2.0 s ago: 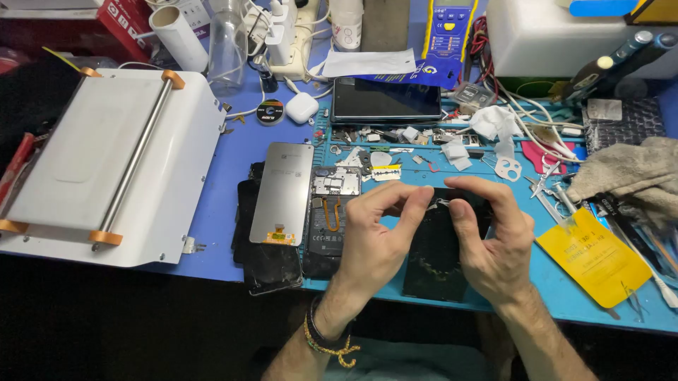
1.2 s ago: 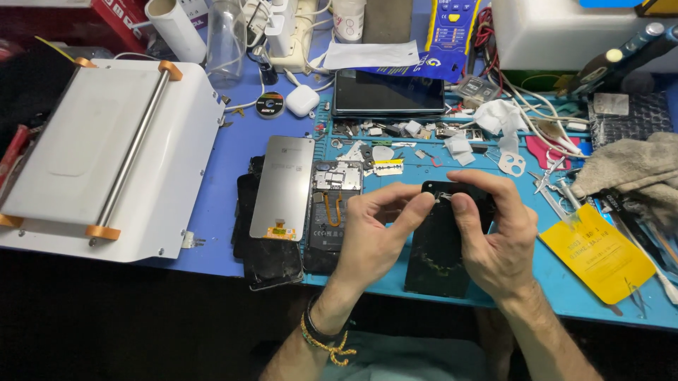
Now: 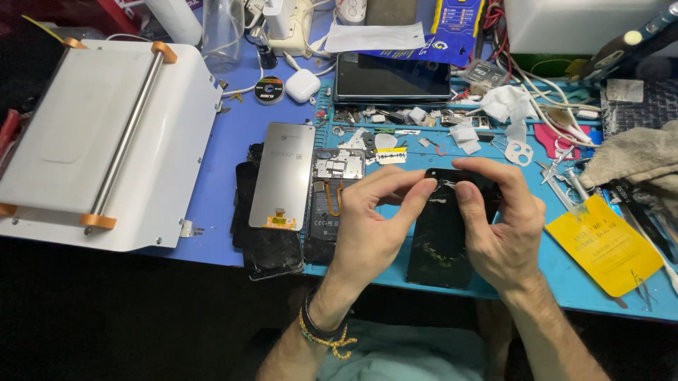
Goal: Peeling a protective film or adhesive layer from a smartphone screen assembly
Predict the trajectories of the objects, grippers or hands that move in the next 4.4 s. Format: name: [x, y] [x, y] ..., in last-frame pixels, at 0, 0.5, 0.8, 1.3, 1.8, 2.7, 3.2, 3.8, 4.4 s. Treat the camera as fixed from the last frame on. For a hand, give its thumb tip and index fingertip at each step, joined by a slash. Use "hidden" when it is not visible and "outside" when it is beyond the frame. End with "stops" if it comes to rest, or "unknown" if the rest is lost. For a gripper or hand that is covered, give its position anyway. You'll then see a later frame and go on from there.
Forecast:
left hand: [433, 182]/[436, 178] [423, 173]/[433, 185] [429, 189]/[432, 182] [427, 194]/[432, 191] [426, 195]/[430, 190] [425, 193]/[432, 189] [423, 188]/[430, 191] [424, 187]/[431, 190] [422, 184]/[436, 184]
right hand: [465, 179]/[461, 160] [467, 179]/[462, 161] [465, 180]/[461, 160] [460, 178]/[474, 156] [440, 185]/[447, 176] [437, 175]/[446, 175] [446, 166]/[448, 175] [449, 168]/[450, 176] [453, 169]/[448, 173]

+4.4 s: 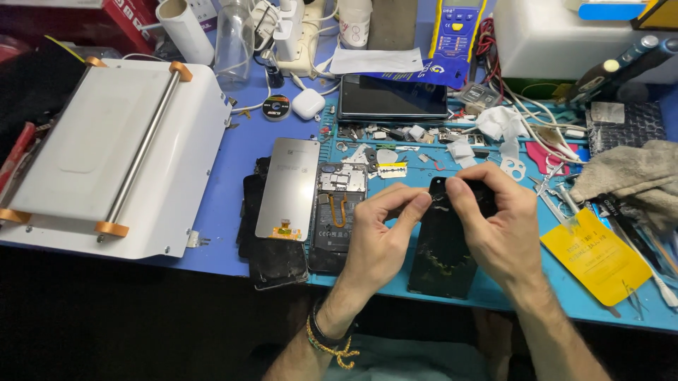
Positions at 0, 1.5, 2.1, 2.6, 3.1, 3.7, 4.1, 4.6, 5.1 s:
right hand: [454, 182]/[449, 185] [455, 192]/[451, 184] [457, 193]/[455, 184] [456, 190]/[455, 181] [456, 185]/[456, 181] [454, 187]/[456, 181] [476, 183]/[459, 182] [446, 198]/[454, 182] [443, 196]/[449, 184]

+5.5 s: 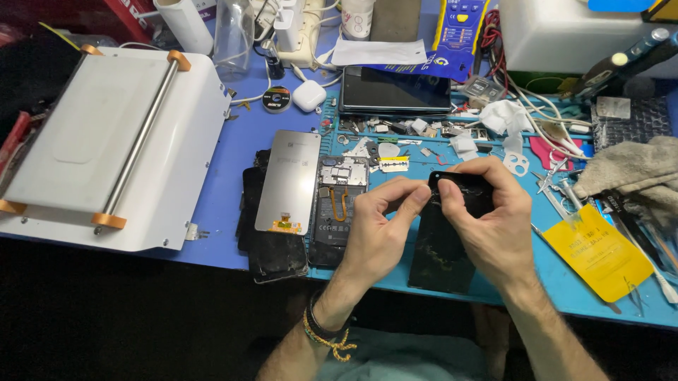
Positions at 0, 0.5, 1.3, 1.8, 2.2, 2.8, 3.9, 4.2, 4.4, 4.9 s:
right hand: [442, 180]/[450, 176] [443, 180]/[452, 178] [448, 187]/[453, 176] [446, 181]/[452, 176] [455, 183]/[453, 179] [456, 182]/[455, 179] [458, 183]/[456, 177] [447, 186]/[454, 180] [442, 196]/[456, 180] [443, 193]/[455, 181]

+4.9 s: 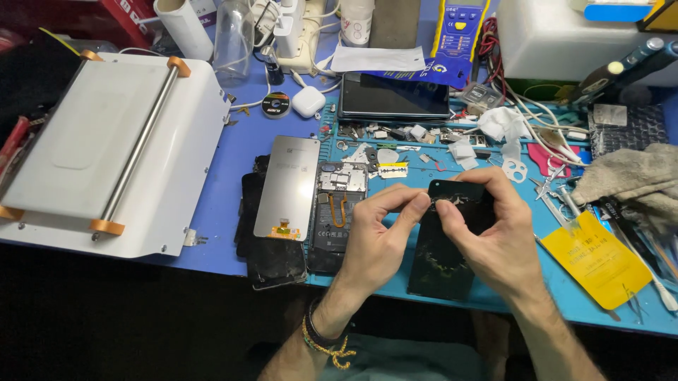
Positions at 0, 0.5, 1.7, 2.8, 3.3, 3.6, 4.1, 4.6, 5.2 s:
left hand: [424, 196]/[439, 199] [425, 193]/[439, 199] [426, 194]/[439, 197] [426, 195]/[436, 196] [417, 186]/[439, 196] [453, 189]/[441, 206] [453, 196]/[449, 201] [446, 196]/[448, 204] [445, 197]/[449, 204]
right hand: [441, 198]/[453, 187] [447, 193]/[454, 186] [476, 180]/[453, 183] [456, 194]/[452, 184] [453, 197]/[452, 184] [479, 192]/[452, 179] [463, 184]/[458, 187] stops

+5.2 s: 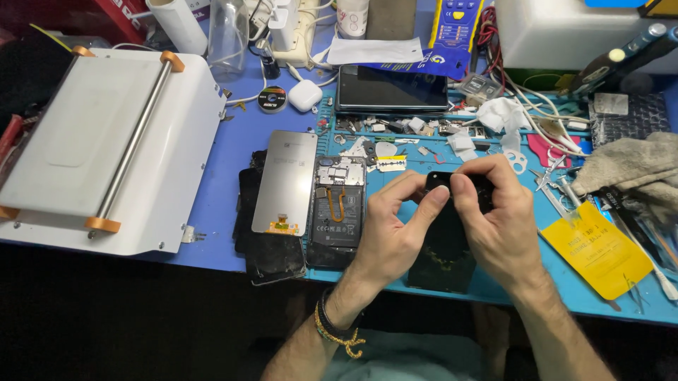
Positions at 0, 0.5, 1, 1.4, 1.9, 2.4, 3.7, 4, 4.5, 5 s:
left hand: [445, 189]/[449, 196] [439, 188]/[448, 202] [428, 185]/[421, 214] [429, 184]/[428, 212] [427, 183]/[424, 214] [427, 184]/[425, 212] [429, 184]/[427, 212] [430, 186]/[434, 208] [428, 187]/[429, 210] [428, 183]/[420, 214]
right hand: [462, 178]/[459, 174] [466, 177]/[460, 172] [472, 188]/[461, 178] [464, 198]/[464, 176] [463, 193]/[458, 178] [461, 187]/[458, 177] [459, 188]/[458, 175] [465, 200]/[463, 177] [462, 195]/[466, 171] [495, 187]/[485, 163]

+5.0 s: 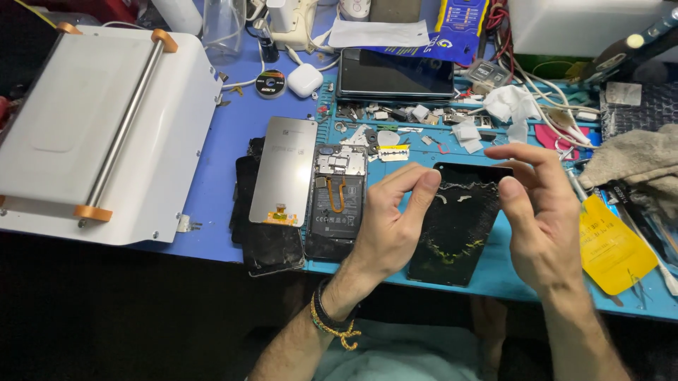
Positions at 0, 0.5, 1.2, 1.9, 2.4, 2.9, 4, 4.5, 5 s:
right hand: [506, 180]/[494, 154] [476, 192]/[476, 172] [479, 193]/[477, 172] [482, 190]/[468, 170] [477, 194]/[471, 175] [510, 175]/[500, 191] [484, 188]/[494, 191] [481, 181]/[497, 213] [478, 197]/[472, 197]

